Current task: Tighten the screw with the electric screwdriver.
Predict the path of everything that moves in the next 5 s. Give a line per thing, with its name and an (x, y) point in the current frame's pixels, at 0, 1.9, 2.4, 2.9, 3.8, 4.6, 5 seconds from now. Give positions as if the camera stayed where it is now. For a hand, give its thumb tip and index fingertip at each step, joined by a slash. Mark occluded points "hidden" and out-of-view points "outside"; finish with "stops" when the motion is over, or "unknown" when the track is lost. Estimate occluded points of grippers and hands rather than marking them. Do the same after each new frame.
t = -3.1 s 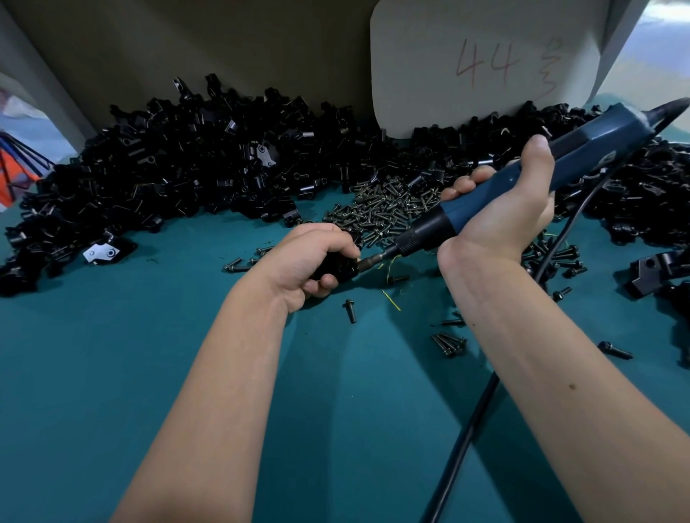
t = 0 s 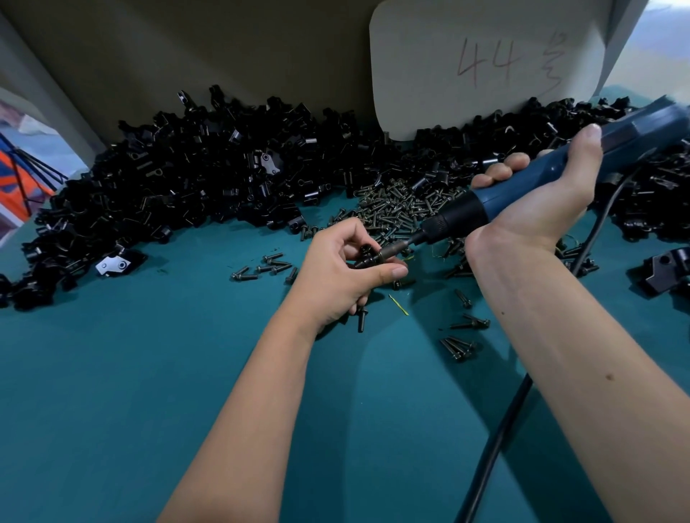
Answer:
blue electric screwdriver: hidden hidden hidden (535, 168) (519, 189) (524, 202) (519, 195)
black plastic clamp assembly: (364, 260) (371, 261) (374, 260) (328, 251) (341, 242) (357, 255) (356, 274)
left hand: (408, 267)/(372, 256) (406, 266)/(369, 259) (412, 269)/(378, 262) (333, 220)/(325, 236) (355, 233)/(354, 245) (386, 256)/(365, 281) (381, 260)/(368, 272)

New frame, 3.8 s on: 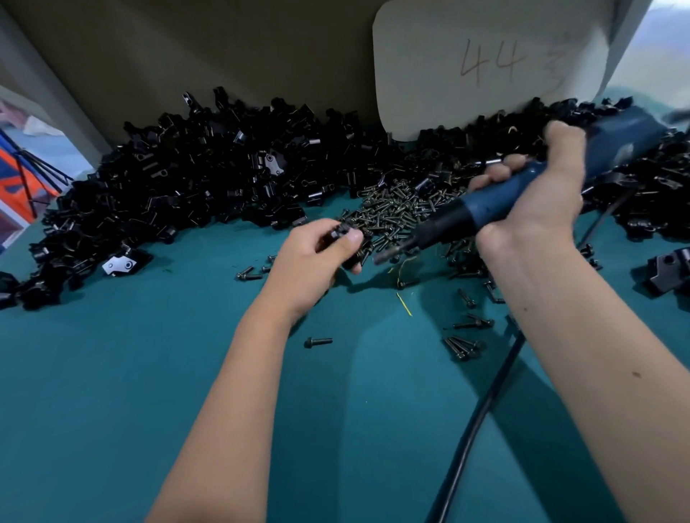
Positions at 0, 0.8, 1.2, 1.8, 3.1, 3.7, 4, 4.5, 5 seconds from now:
blue electric screwdriver: (523, 189) (528, 202) (523, 195) (534, 190) (498, 196) (510, 207) (506, 208) (516, 200) (534, 193)
black plastic clamp assembly: (345, 242) (361, 255) (360, 274) (367, 253) (323, 235) (348, 249) (348, 253) (354, 254) (343, 253)
left hand: (359, 233)/(358, 245) (390, 255)/(369, 281) (385, 260)/(372, 271) (395, 253)/(377, 264) (348, 237)/(331, 228) (373, 255)/(346, 260) (376, 252)/(341, 258) (372, 255)/(346, 263) (380, 248)/(367, 261)
right hand: (531, 125)/(529, 152) (544, 150)/(540, 170) (533, 152)/(538, 167) (577, 126)/(560, 159) (492, 128)/(488, 159) (517, 154)/(517, 179) (508, 167)/(517, 184) (517, 159)/(530, 175) (587, 113)/(548, 157)

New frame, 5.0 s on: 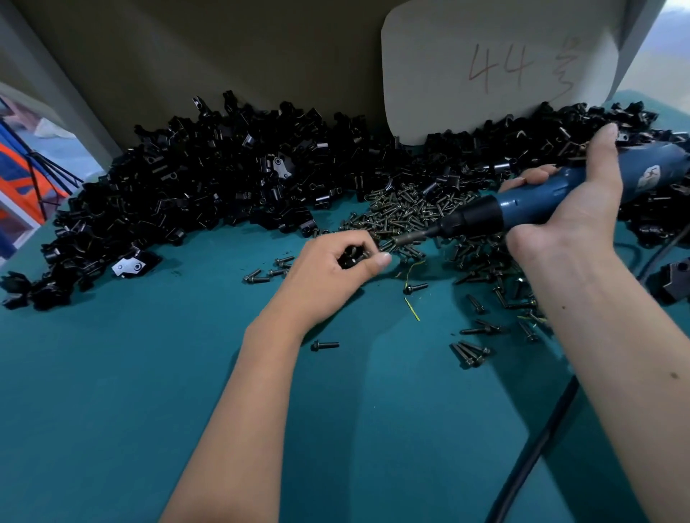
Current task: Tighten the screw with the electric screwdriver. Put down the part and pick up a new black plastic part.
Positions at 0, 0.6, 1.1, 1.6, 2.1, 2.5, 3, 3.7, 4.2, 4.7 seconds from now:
blue electric screwdriver: (544, 198) (466, 194) (464, 191) (448, 231) (475, 236) stops
black plastic clamp assembly: (351, 257) (331, 239) (329, 240) (343, 242) (334, 252) (326, 233) (338, 229) (371, 230) (375, 226) (379, 235)
small dark screw: hidden hidden hidden hidden hidden hidden (374, 221) (382, 217) (376, 204) hidden
left hand: (388, 252)/(375, 265) (348, 213)/(354, 236) (346, 213)/(352, 236) (371, 233)/(369, 236) (314, 262)/(348, 230) (345, 237)/(342, 220) (345, 223)/(348, 223) (371, 231)/(365, 225) (372, 229)/(372, 216) (381, 237)/(374, 233)
right hand: (599, 118)/(558, 163) (514, 145)/(466, 157) (497, 136)/(465, 166) (456, 194)/(485, 231) (366, 252)/(380, 240) (378, 259)/(378, 251) (379, 217)/(387, 225) (395, 215)/(391, 212) (386, 213)/(382, 210) (380, 196)/(411, 234)

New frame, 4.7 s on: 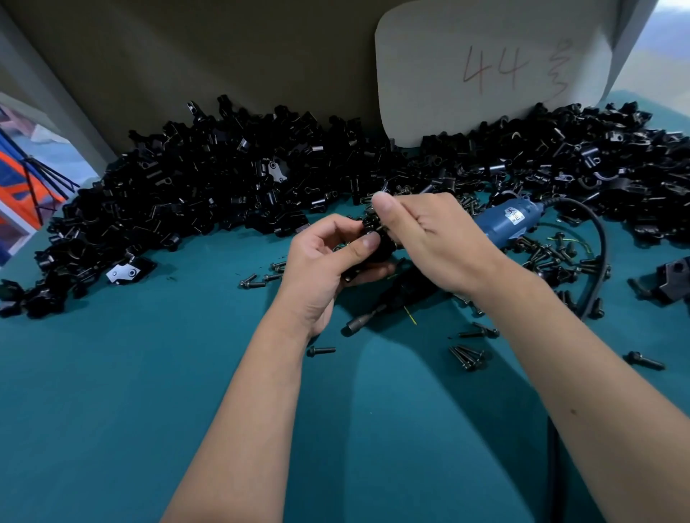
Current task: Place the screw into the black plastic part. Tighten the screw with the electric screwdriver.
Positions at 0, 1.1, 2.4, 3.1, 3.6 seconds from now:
blue electric screwdriver: (485, 232) (485, 232) (449, 192) (511, 181) (500, 206)
black plastic clamp assembly: (374, 239) (373, 239) (330, 234) (347, 250) (351, 254)
left hand: (376, 241)/(369, 237) (384, 240)/(372, 235) (334, 214)/(330, 225) (367, 249)/(343, 262) (365, 264)/(351, 268)
right hand: (374, 200)/(406, 238) (373, 195)/(414, 247) (441, 158)/(445, 170) (539, 108)/(520, 152) (530, 148)/(515, 170)

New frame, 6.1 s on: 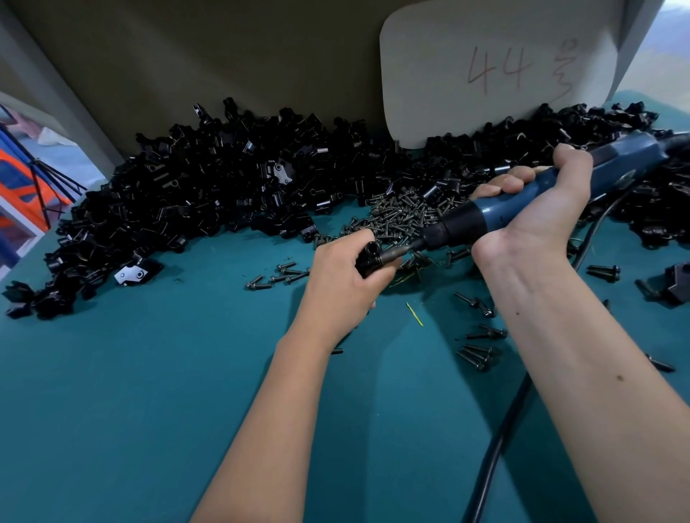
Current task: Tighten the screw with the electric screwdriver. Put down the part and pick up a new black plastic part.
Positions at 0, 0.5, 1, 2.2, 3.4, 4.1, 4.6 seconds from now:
blue electric screwdriver: hidden hidden (518, 211) (406, 251) stops
black plastic clamp assembly: (369, 260) (362, 251) (262, 224) (529, 228) hidden hidden hidden
left hand: (391, 261)/(369, 270) (389, 252)/(367, 264) (282, 205)/(270, 235) (548, 244)/(534, 211) (599, 221)/(622, 227) (305, 230)/(310, 195) (321, 211)/(315, 203)

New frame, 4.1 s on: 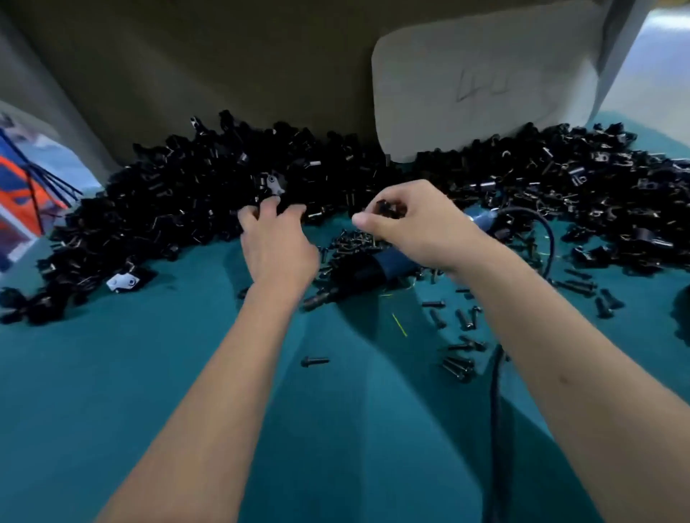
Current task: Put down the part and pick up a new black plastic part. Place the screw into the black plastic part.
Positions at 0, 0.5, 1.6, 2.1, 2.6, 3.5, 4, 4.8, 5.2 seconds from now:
black plastic clamp piece: (388, 209) (385, 210) (392, 221) (383, 219) (386, 227) (370, 244) (374, 239) (403, 234) (395, 243)
black plastic bracket piece: hidden (315, 220) (358, 227) (365, 230) (373, 227) (356, 239) (361, 242) (389, 250) (381, 253)
left hand: (295, 241)/(301, 208) (310, 223)/(305, 216) (360, 248)/(349, 216) (375, 242)/(368, 210) (373, 235)/(368, 212) (367, 237)/(369, 230) (365, 233)/(367, 221) (389, 241)/(388, 227) (383, 242)/(381, 236)
right hand: (355, 213)/(370, 230) (384, 230)/(371, 197) (382, 231)/(386, 208) (394, 211)/(379, 209) (387, 222)/(396, 228) (377, 242)/(361, 215) (388, 240)/(370, 216) (422, 238)/(409, 219) (422, 309)/(454, 298)

